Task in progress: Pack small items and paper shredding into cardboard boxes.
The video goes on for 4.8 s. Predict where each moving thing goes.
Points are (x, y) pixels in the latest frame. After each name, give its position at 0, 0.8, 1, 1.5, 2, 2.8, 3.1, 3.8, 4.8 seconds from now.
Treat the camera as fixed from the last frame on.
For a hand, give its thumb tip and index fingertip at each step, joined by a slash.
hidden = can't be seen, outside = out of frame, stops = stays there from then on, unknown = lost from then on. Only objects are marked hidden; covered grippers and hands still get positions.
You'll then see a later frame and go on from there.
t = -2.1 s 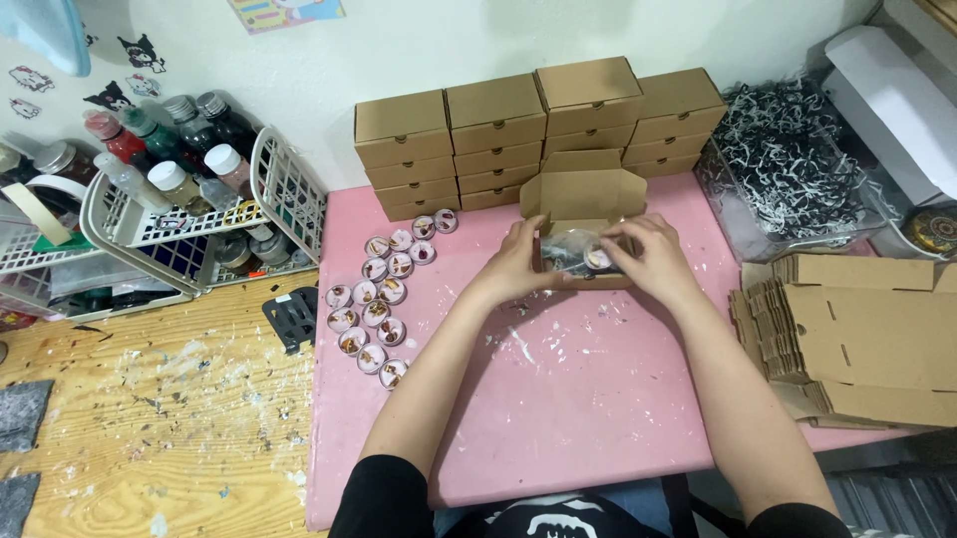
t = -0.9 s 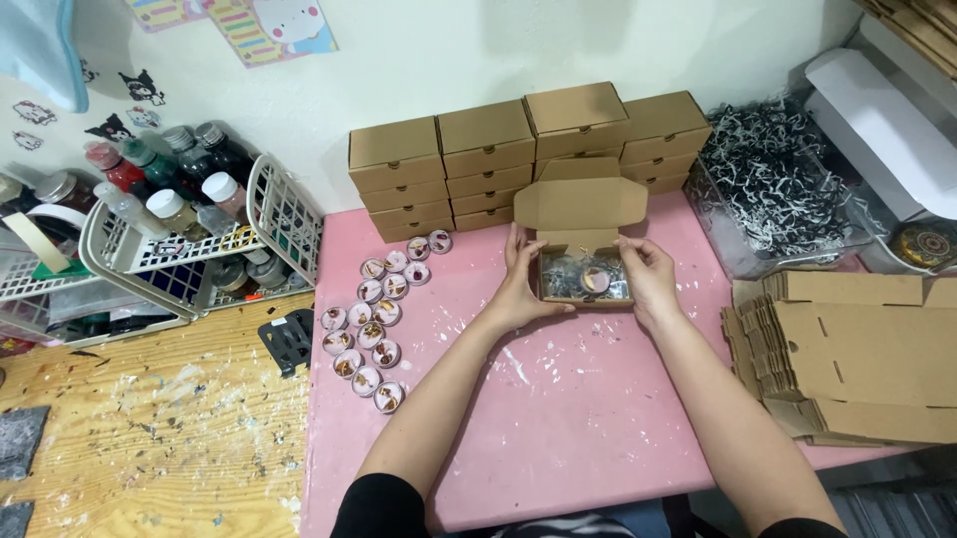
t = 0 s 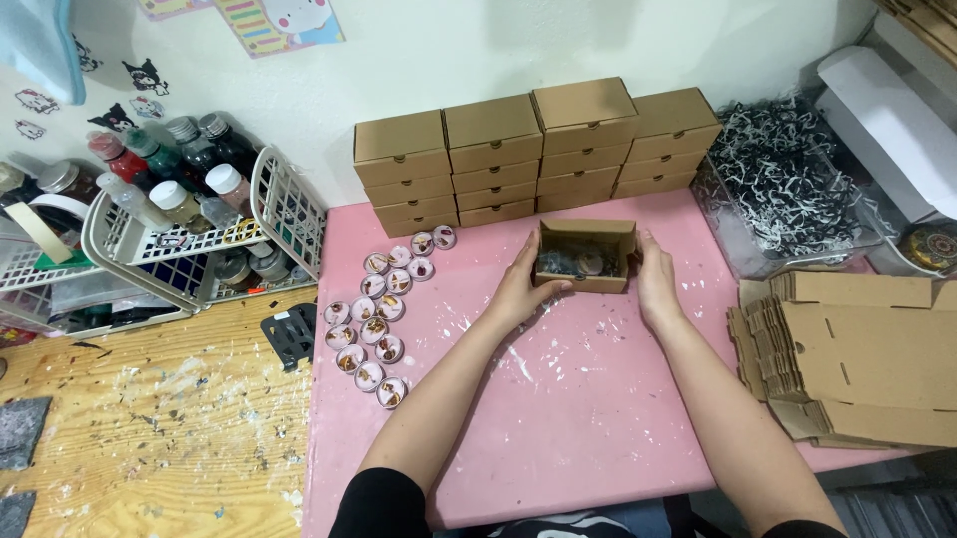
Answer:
small brown cardboard box: (585, 259) (584, 260) (582, 261) (579, 257) (576, 254) (693, 165) (709, 95) (680, 91) (697, 92)
fold-up brown cardboard box: (867, 354) (867, 354) (867, 354) (867, 354) (867, 354) (867, 354) (867, 354) (867, 354) outside
left hand: (570, 288)/(535, 223) (561, 261)/(549, 228) (560, 262)/(548, 231) (556, 261)/(546, 235) (548, 257)/(545, 241) (567, 216)/(561, 171) (558, 168)/(564, 115) (566, 156)/(547, 96) (803, 361)/(801, 336)
right hand: (648, 232)/(623, 230) (606, 275)/(609, 239) (607, 273)/(608, 239) (606, 265)/(604, 240) (606, 259)/(620, 235) (757, 171)/(746, 166) (767, 86)/(766, 82) (723, 84)/(762, 76) (872, 291)/(876, 288)

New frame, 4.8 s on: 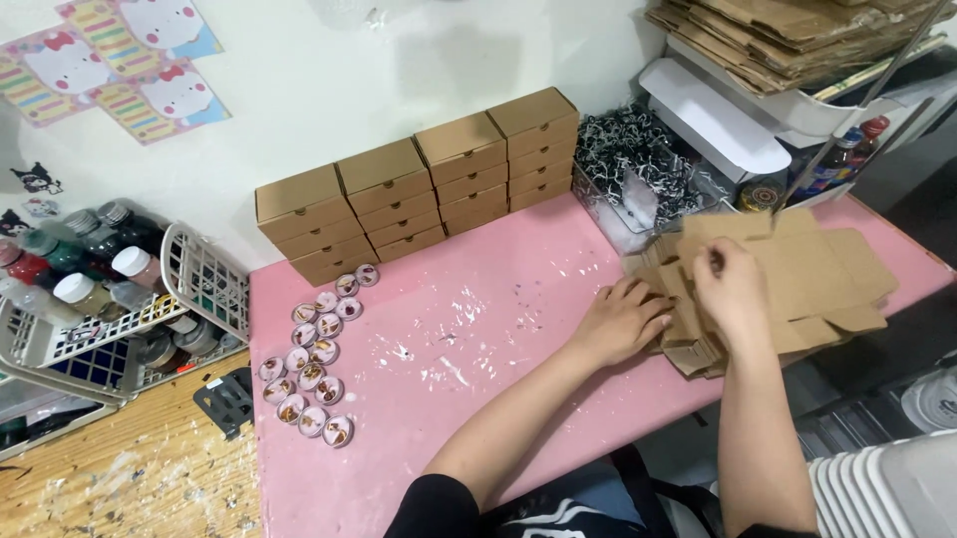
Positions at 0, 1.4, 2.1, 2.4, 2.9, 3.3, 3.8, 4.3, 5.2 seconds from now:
fold-up brown cardboard box: (778, 276) (497, 300) (483, 317) (485, 317) (488, 308) (486, 309) (493, 300) (499, 293) (509, 302)
left hand: (669, 322)/(667, 302) (477, 351)/(458, 327) (490, 379)/(473, 313) (481, 423)/(476, 314) (485, 359)/(477, 321) (480, 356)/(474, 354) (487, 349)/(487, 331) (489, 350)/(494, 328) (649, 242)/(641, 220)
right hand: (701, 253)/(706, 250) (580, 280)/(566, 259) (510, 363)/(492, 298) (510, 359)/(499, 298) (518, 320)/(511, 292) (511, 330)/(518, 343) (512, 324)/(515, 328) (634, 217)/(667, 175) (671, 171)/(678, 158)

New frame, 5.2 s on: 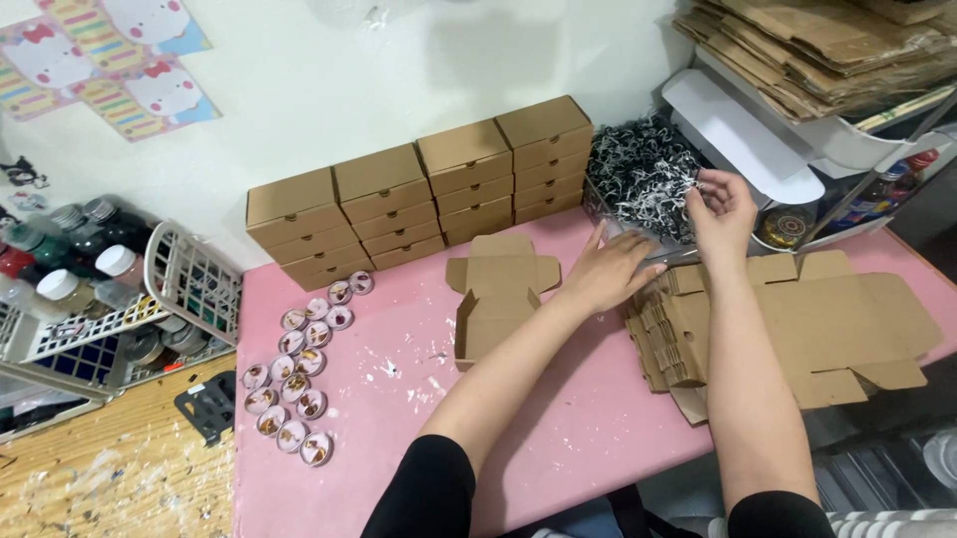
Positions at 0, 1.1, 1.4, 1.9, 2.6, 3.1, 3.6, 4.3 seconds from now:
bunch of black and white paper shreds: (673, 185) (606, 210) (538, 211) (486, 293) (502, 289) (496, 342) (486, 345) (485, 352)
left hand: (660, 266)/(654, 241) (597, 217)/(602, 213) (528, 211)/(544, 208) (476, 279)/(489, 281) (482, 301)/(487, 286) (472, 342)/(486, 310) (440, 345)/(446, 323) (444, 378)/(452, 365)
right hand: (690, 189)/(699, 176) (605, 250)/(619, 185) (678, 217)/(672, 213) (662, 232)/(713, 171) (517, 313)/(510, 295) (517, 347)/(506, 327) (511, 357)/(499, 335) (509, 348)/(502, 329)

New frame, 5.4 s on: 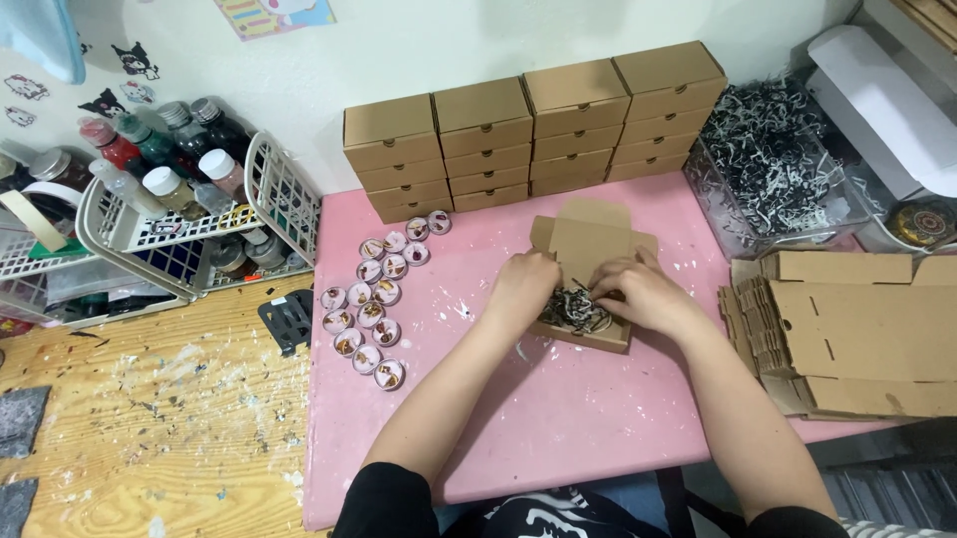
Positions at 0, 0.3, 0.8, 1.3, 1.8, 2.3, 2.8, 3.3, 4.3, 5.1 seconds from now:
bunch of black and white paper shreds: (576, 308) (588, 311) (577, 307) (585, 314) (581, 310) (592, 306) (599, 301) (590, 305) (581, 309) (580, 303)
left hand: (540, 276)/(541, 277) (569, 296)/(583, 294) (559, 286)/(569, 263) (560, 291)/(560, 284) (551, 273)/(558, 268) (568, 305)/(565, 302) (593, 323)/(597, 316) (587, 321)/(596, 312) (570, 295)/(566, 281) (523, 269)/(526, 254)
right hand: (603, 306)/(597, 298) (612, 278)/(600, 268) (595, 302)/(592, 282) (608, 306)/(587, 303) (608, 298)/(584, 298) (643, 257)/(625, 253) (615, 274)/(613, 264) (609, 288)/(598, 275) (750, 200)/(760, 191) (752, 201)/(758, 194)

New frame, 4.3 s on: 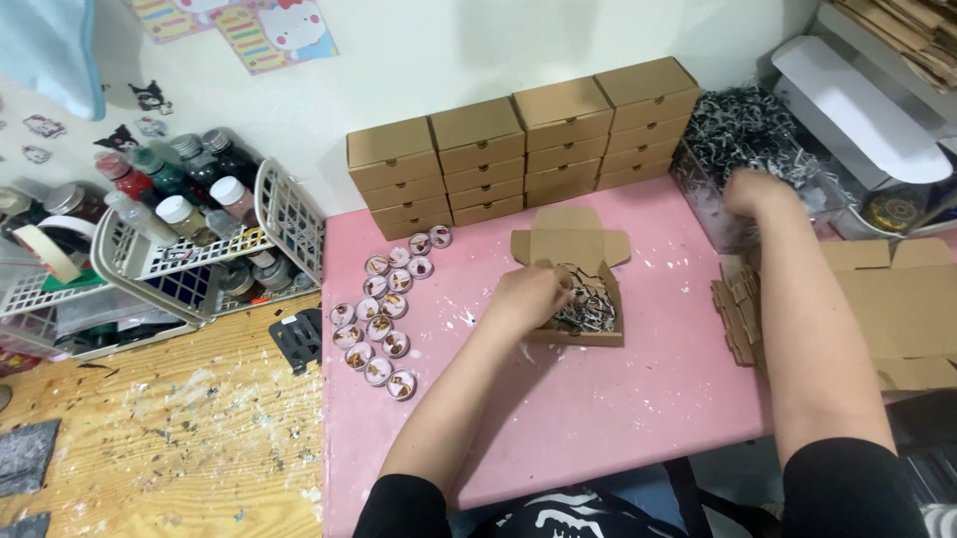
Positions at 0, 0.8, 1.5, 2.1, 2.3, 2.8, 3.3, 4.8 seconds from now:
small clear plastic bag: hidden (737, 209) (585, 271) (570, 255) (568, 259) (561, 276) (578, 293) (462, 216)
left hand: (571, 298)/(566, 286) (524, 277)/(526, 263) (572, 251)/(559, 207) (559, 248)/(558, 226) (563, 247)/(558, 224) (565, 256)/(572, 219) (568, 273)/(567, 261) (433, 216)/(427, 217)
right hand: (734, 203)/(742, 195) (735, 204)/(740, 197) (605, 260)/(612, 226) (585, 268)/(596, 240) (584, 267)/(589, 246) (583, 280)/(582, 269) (586, 278)/(580, 259) (543, 307)/(544, 296)

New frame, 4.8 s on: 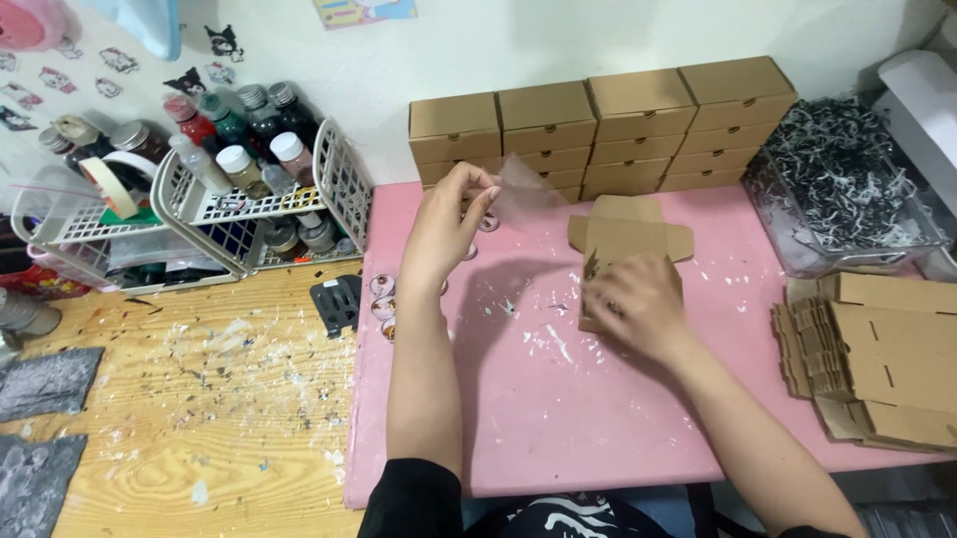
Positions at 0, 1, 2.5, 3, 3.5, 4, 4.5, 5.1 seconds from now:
small clear plastic bag: (525, 194) (466, 199) (597, 327) (617, 323) (617, 305) (630, 249) (624, 281) (613, 302)
small round tin with pink label: hidden (428, 348) (634, 251) (639, 262) (624, 299) (650, 257) (636, 282) (618, 307)
left hand: (496, 190)/(488, 191) (441, 197)/(433, 195) (586, 291)/(582, 286) (618, 300)/(620, 292) (619, 282)/(617, 272) (619, 250)/(604, 218) (595, 260)/(590, 254) (581, 284)/(577, 272)
right hand: (588, 300)/(591, 288) (442, 372)/(451, 328) (650, 259)/(640, 242) (655, 268)/(649, 250) (650, 268)/(638, 257) (663, 263)/(659, 249) (656, 274)/(655, 246) (634, 302)/(633, 276)

